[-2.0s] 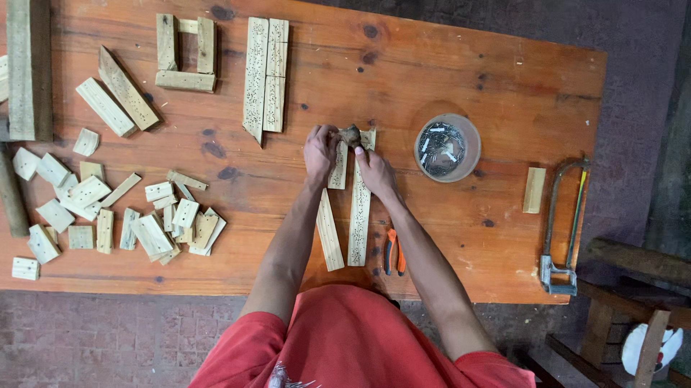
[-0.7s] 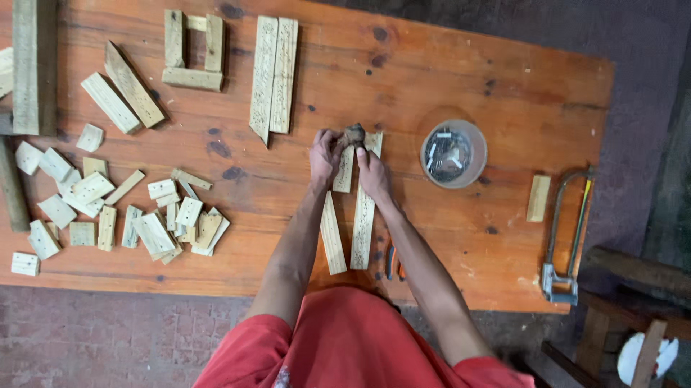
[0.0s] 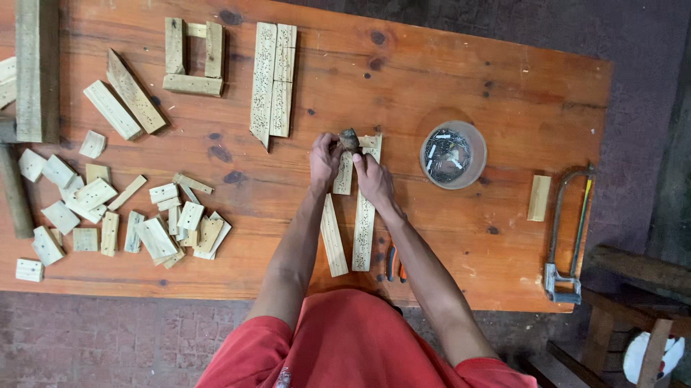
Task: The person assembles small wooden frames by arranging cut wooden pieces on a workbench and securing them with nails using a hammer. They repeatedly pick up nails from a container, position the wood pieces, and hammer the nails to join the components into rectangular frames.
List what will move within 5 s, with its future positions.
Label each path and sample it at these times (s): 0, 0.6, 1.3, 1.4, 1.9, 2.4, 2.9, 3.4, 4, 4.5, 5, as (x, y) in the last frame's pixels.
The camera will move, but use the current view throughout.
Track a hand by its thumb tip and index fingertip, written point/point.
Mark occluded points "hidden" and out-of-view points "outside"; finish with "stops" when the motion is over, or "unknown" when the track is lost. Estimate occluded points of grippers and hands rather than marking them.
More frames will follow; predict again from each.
ball-peen hammer with yellow handle: (354, 149) (341, 155) (352, 142) (348, 145) (334, 158) (341, 154) (390, 149) (362, 145) (356, 142) (359, 142) (369, 146)
left hand: (344, 146)/(339, 141) (339, 145)/(341, 140) (347, 145)/(338, 138) (345, 146)/(336, 139) (340, 145)/(339, 134) (348, 144)/(342, 132) (367, 162)/(328, 146) (364, 170)/(336, 155) (358, 173)/(337, 153) (361, 172)/(337, 151) (368, 171)/(337, 154)
right hand: (356, 153)/(360, 167) (340, 164)/(354, 168) (354, 145)/(357, 160) (353, 149)/(355, 164) (335, 168)/(350, 164) (344, 159)/(352, 168) (392, 157)/(385, 173) (369, 150)/(369, 169) (359, 145)/(361, 162) (364, 145)/(367, 159) (372, 151)/(370, 166)

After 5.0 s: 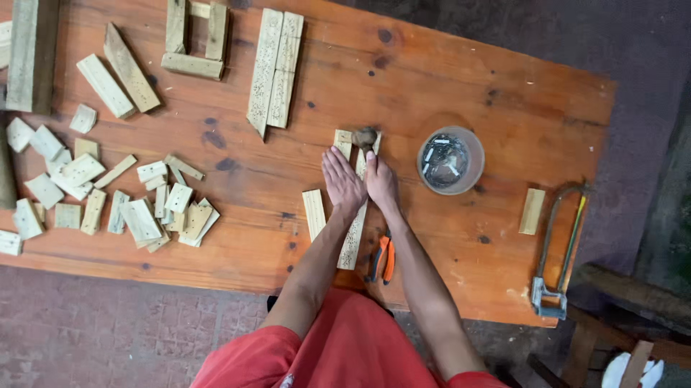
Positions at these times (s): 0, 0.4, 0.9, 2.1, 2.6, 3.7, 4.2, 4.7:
ball-peen hammer with yellow handle: (367, 145) (410, 208) (432, 234) stops
plain narrow wooden slat: (315, 217) (315, 217) (340, 271) (309, 249) (302, 242) stops
small tan wooden block with holes: (195, 221) (195, 221) (195, 221) (195, 221) (195, 221) (186, 222) (201, 234) (290, 219)
left hand: (365, 171)/(334, 150) (369, 166)/(334, 148) (340, 204)/(329, 188) (316, 241)/(293, 218) (226, 240)/(228, 233) (189, 232)/(185, 232) (192, 240)/(191, 236) (269, 225)/(267, 218)
right hand: (370, 151)/(367, 166) (404, 217)/(415, 213) (426, 242)/(438, 237) (384, 251)/(392, 247) (250, 242)/(258, 229) (201, 222)/(192, 202) (208, 246)/(213, 232) (306, 230)/(312, 218)

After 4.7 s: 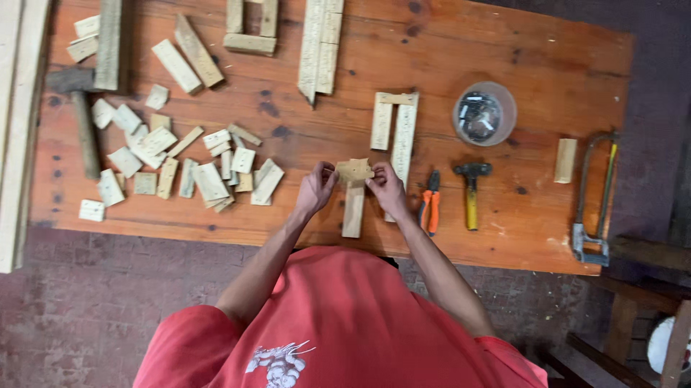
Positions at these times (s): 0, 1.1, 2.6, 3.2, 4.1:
small tan wooden block with holes: (354, 169) (397, 118) (400, 114) stops
left hand: (337, 173)/(333, 169) (386, 129)/(385, 127) (389, 124)/(387, 114) (391, 145)/(387, 143) (438, 148)/(437, 148)
right hand: (367, 180)/(372, 168) (407, 132)/(400, 110) (413, 127)/(420, 110) (413, 160)/(422, 148) (477, 152)/(480, 150)

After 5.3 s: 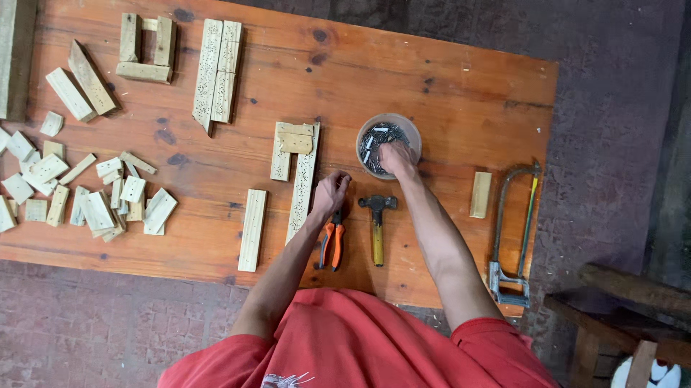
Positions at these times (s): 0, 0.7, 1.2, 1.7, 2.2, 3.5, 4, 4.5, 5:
ball-peen hammer with yellow handle: (377, 222) (377, 222) (377, 222) (377, 222) (379, 217) (378, 213) (358, 198) (321, 147) (317, 145)
small metal nail: hidden (363, 196) (345, 214) (327, 211) (293, 161) (301, 140) (301, 141) (309, 143) (307, 142)
left hand: (347, 177)/(350, 180) (365, 195)/(365, 198) (345, 218)/(346, 214) (331, 215)/(332, 214) (304, 166)/(303, 163) (304, 145)/(307, 144) stops
right hand: (385, 158)/(382, 160) (366, 204)/(370, 201) (349, 213)/(348, 208) (342, 216)/(338, 207) (367, 223)/(386, 218) (368, 216)/(384, 214) (353, 200)/(356, 201) (318, 148)/(326, 153) (313, 148)/(322, 147)

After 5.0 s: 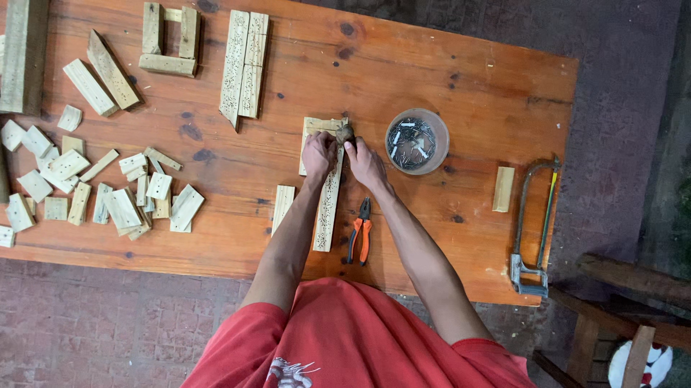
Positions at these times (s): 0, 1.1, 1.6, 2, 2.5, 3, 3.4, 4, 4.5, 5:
ball-peen hammer with yellow handle: (348, 140) (344, 139) (346, 137) (349, 140) (388, 202) (402, 218) (403, 221) (409, 231) stops
left hand: (335, 143)/(333, 142) (323, 139)/(318, 139) (324, 139)/(319, 139) (325, 137)/(320, 136) (326, 161)/(318, 164) (337, 209)/(333, 208) (343, 216)/(338, 214) (381, 180)/(377, 180) (387, 171)/(384, 173) (379, 169)/(376, 172)
right hand: (346, 143)/(353, 142) (345, 140)/(353, 140) (350, 140)/(354, 143) (351, 142)/(355, 145) (383, 206)/(392, 198) (394, 217)/(404, 209) (394, 221)/(404, 210) (412, 193)/(419, 187) (414, 152)/(416, 153) (408, 150)/(411, 152)

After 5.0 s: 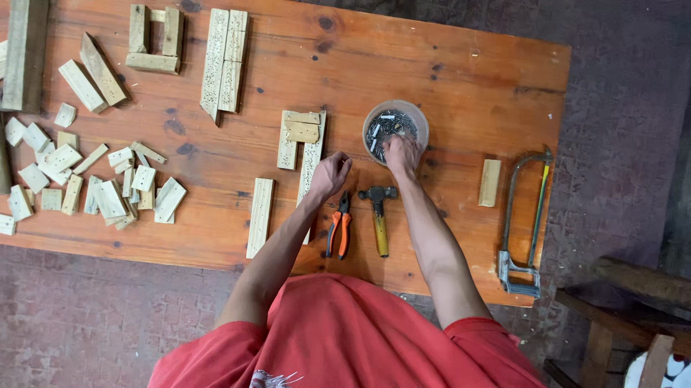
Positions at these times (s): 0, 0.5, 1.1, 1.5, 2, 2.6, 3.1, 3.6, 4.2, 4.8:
ball-peen hammer with yellow handle: (378, 213) (378, 213) (378, 213) (378, 213) (373, 209) (362, 194) (308, 147) (293, 134) (283, 130) (283, 127)
small metal nail: hidden hidden (350, 158) (347, 163) (292, 144) (282, 127) stops
left hand: (350, 161)/(349, 164) (352, 159)/(351, 158) (353, 159)/(350, 154) (349, 161)/(348, 160) (303, 149)/(302, 146) (283, 130)/(284, 128) stops
right hand: (385, 143)/(389, 145) (382, 136)/(384, 140) (354, 150)/(351, 152) (351, 161)/(349, 163) (365, 206)/(386, 203) (362, 194)/(370, 196) (313, 146)/(314, 154) (301, 128)/(301, 139) (289, 128)/(295, 135) (291, 126)/(294, 136)

